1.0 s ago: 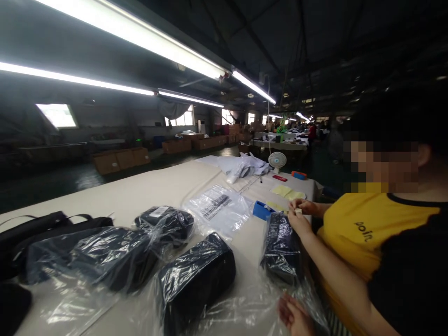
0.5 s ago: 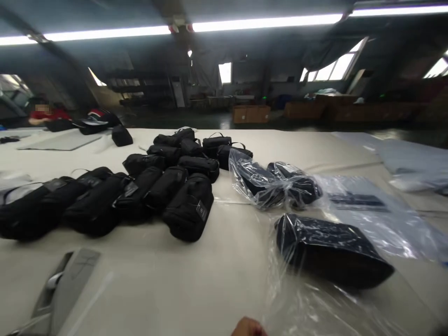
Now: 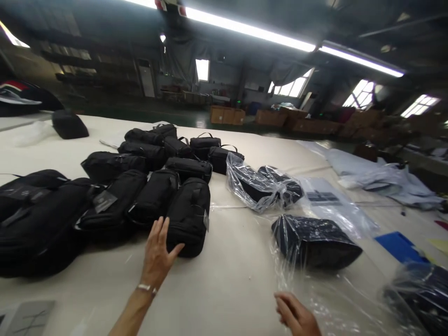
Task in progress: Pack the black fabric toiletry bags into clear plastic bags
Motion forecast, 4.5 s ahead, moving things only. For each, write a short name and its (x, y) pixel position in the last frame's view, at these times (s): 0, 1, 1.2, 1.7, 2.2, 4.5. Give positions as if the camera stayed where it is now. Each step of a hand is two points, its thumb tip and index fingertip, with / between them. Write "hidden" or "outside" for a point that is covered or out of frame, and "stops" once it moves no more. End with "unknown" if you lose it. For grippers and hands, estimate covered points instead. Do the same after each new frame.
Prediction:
black fabric toiletry bag: (188, 217) (232, 285) (231, 292) (230, 309) (235, 300) (225, 305)
left hand: (179, 241)/(165, 221) (198, 268)/(203, 244) (194, 288)/(201, 266) (181, 323)/(190, 302) (196, 298)/(202, 278) (222, 287)/(225, 258)
right hand: (280, 300)/(278, 298) (261, 249)/(254, 251) (263, 260)/(258, 249) (257, 285)/(231, 270) (266, 254)/(261, 256) unknown

